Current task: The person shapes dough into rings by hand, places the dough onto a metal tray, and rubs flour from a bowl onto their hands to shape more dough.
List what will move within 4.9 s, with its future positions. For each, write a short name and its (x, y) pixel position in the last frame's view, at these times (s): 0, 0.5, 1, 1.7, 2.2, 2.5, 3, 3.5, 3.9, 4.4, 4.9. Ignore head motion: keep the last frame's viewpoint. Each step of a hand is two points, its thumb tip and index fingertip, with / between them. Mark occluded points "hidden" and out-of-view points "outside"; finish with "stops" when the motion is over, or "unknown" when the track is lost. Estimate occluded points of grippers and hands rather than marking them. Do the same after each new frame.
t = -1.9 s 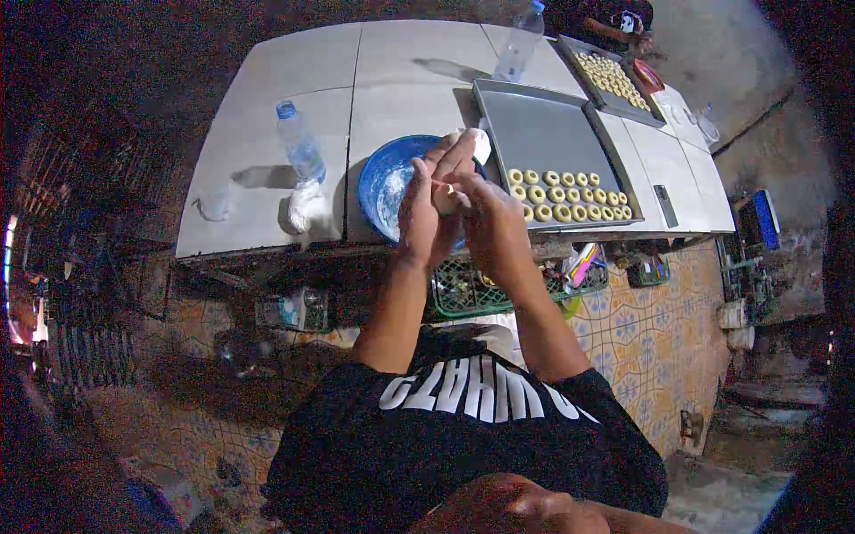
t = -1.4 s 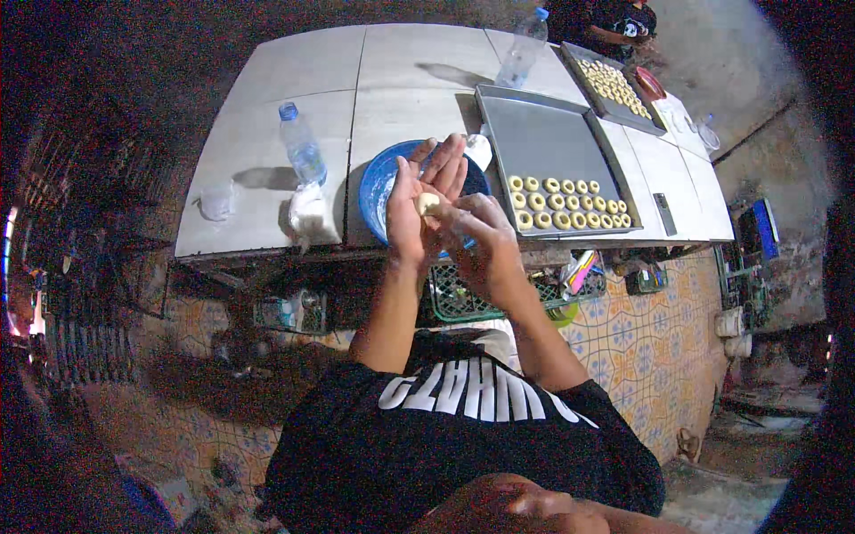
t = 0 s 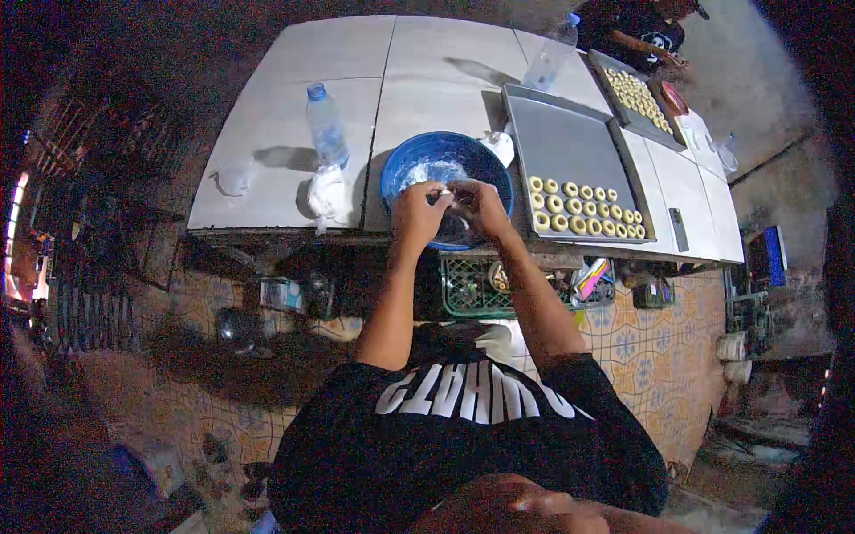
small pale dough ball: (442, 198) (439, 196) (432, 197) (421, 185) (447, 166) (485, 173) (510, 176) (514, 187) (516, 200) (507, 202) (500, 198)
left hand: (448, 195)/(441, 189) (443, 195)/(440, 187) (437, 192)/(432, 192) (417, 170)/(423, 166) (447, 140)/(450, 124) (485, 152)/(489, 121) (503, 171)/(502, 156) (502, 187)/(504, 171) (508, 205)/(511, 191) (499, 203)/(499, 187) (481, 198)/(486, 184)
right hand: (449, 204)/(450, 185) (446, 200)/(446, 192) (441, 207)/(438, 195) (448, 199)/(449, 194) (478, 190)/(478, 173) (500, 180)/(497, 160) (516, 176)/(500, 170) (520, 193)/(514, 174) (517, 206)/(514, 189) (506, 224)/(506, 186) (501, 224)/(501, 189)

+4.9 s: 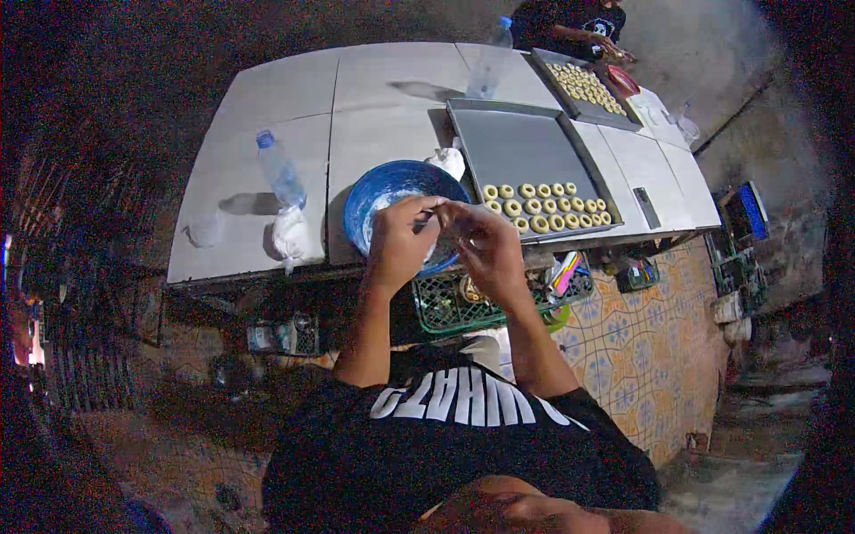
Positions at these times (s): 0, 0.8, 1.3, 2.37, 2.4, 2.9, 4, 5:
small pale dough ball: (453, 214) (436, 210) (436, 236) (420, 257) (423, 258) (416, 266) (389, 253) (325, 244)
left hand: (435, 216)/(439, 202) (445, 216)/(433, 197) (404, 195)/(466, 205) (381, 222)/(433, 223) (380, 221)/(430, 221) (379, 224)/(434, 231) (379, 220)/(412, 209) (334, 250)/(323, 232)
right hand: (459, 238)/(452, 205) (463, 241)/(450, 203) (431, 247)/(426, 235) (428, 261)/(438, 238) (429, 262)/(439, 241) (427, 282)/(422, 253) (405, 278)/(386, 256) (349, 255)/(338, 227)

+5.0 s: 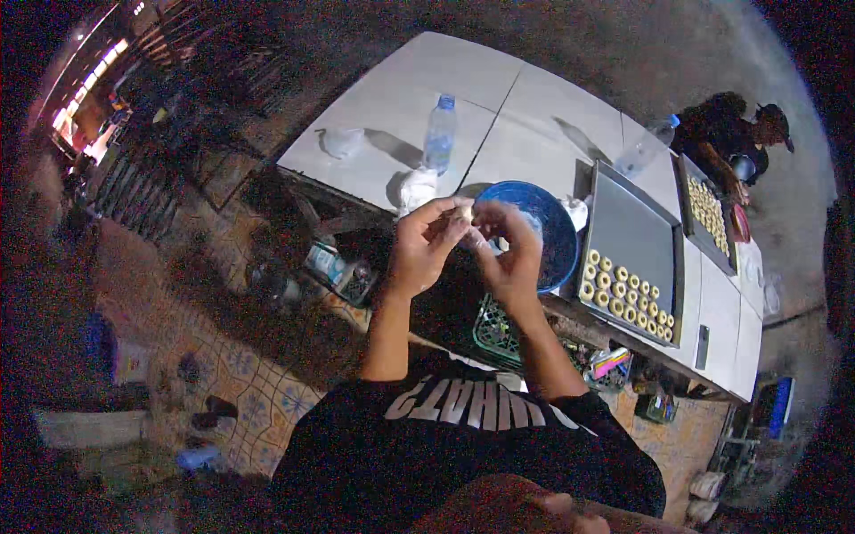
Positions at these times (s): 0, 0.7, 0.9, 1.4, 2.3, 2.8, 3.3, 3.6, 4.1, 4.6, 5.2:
small pale dough ball: (465, 214) (566, 258) (591, 267) hidden hidden hidden hidden hidden hidden hidden hidden
left hand: (469, 223)/(467, 204) (573, 257)/(576, 239) (593, 267)/(596, 258) (589, 323)/(611, 303) (691, 408)/(726, 324) (680, 349)/(690, 277) (681, 302)/(697, 232) (679, 322)/(693, 258) (672, 317)/(674, 254) (677, 363)/(681, 308) (691, 359)/(704, 302)
right hand: (479, 234)/(484, 207) (570, 279)/(576, 253) (590, 295)/(600, 261) (653, 274)/(626, 249) (722, 341)/(702, 264) (685, 369)/(686, 286) (685, 367)/(683, 267) (683, 330)/(685, 256) (658, 369)/(670, 294) (703, 400)/(710, 319) (683, 397)/(695, 316)

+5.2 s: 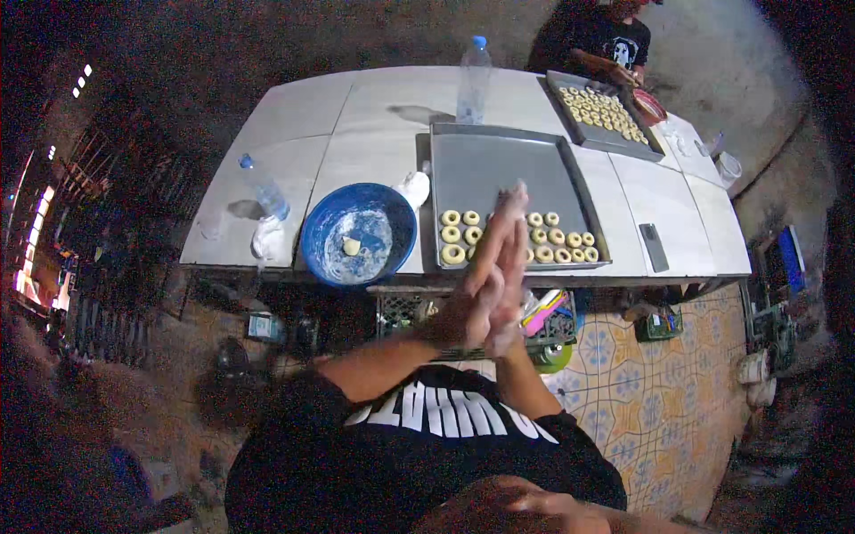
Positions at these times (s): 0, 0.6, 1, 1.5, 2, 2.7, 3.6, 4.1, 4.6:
left hand: (500, 281)/(519, 199) (448, 251)/(492, 163) (373, 194)/(430, 156) (371, 179)/(433, 134) (348, 206)/(403, 154) (338, 190)/(392, 134) (352, 200)/(394, 133) (379, 203)/(428, 147) (360, 185)/(418, 148)
right hand: (537, 332)/(531, 220) (505, 265)/(525, 135) (412, 284)/(390, 168) (398, 323)/(355, 224) (347, 332)/(322, 219) (361, 339)/(329, 245) (353, 303)/(328, 188) (381, 251)/(367, 150) (388, 252)/(380, 173)

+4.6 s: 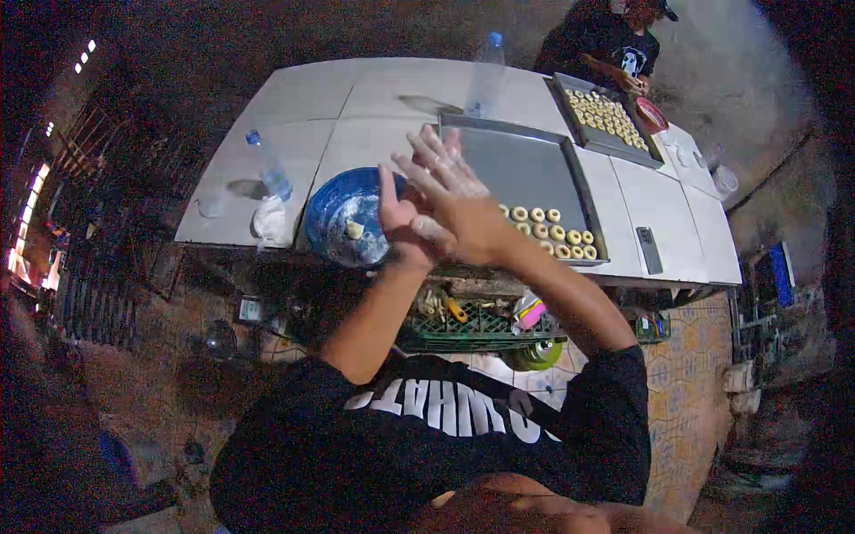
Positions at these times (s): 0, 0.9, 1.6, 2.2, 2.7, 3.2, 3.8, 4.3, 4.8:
left hand: (378, 166)/(437, 135) (370, 179)/(418, 143) (395, 210)/(453, 183) (409, 185)/(475, 160) (397, 169)/(454, 144) (372, 175)/(435, 138) (440, 204)/(512, 180) (386, 237)/(422, 153) (382, 198)/(446, 168)
right hand: (406, 235)/(402, 155) (395, 309)/(375, 223) (410, 287)/(391, 174) (439, 289)/(432, 194) (408, 323)/(381, 234) (388, 365)/(348, 253) (435, 315)/(429, 198) (421, 267)/(428, 169) (416, 254)/(430, 160)

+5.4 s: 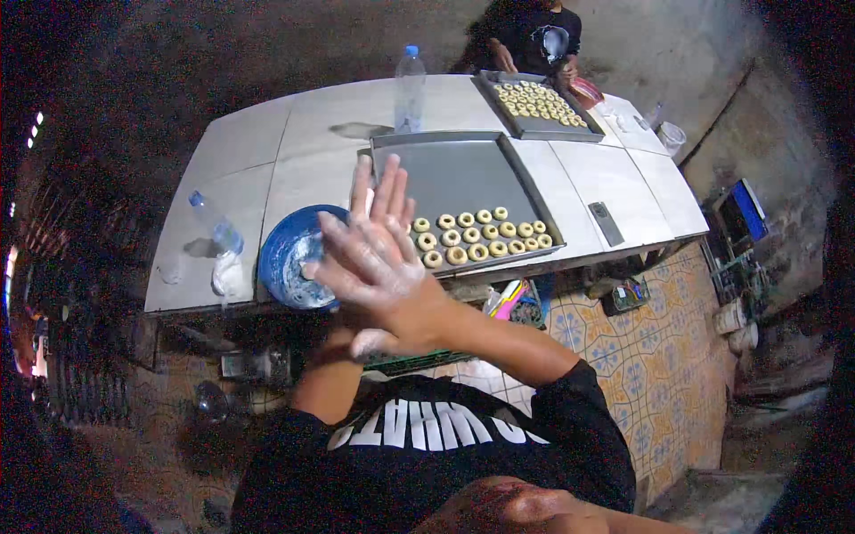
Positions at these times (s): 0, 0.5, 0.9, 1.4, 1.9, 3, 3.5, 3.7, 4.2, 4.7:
left hand: (325, 214)/(385, 170) (322, 212)/(369, 165) (312, 215)/(359, 158) (352, 228)/(395, 187) (362, 230)/(400, 193) (378, 238)/(414, 216) (370, 225)/(404, 206) (370, 228)/(404, 210) (355, 227)/(398, 200) (357, 226)/(406, 200)
right hand: (349, 348)/(318, 255) (345, 365)/(303, 275) (358, 318)/(339, 221) (363, 372)/(332, 300) (357, 361)/(329, 286) (345, 259)/(327, 221) (405, 294)/(400, 262) (408, 300)/(402, 270) (403, 308)/(394, 279) (404, 319)/(400, 280)

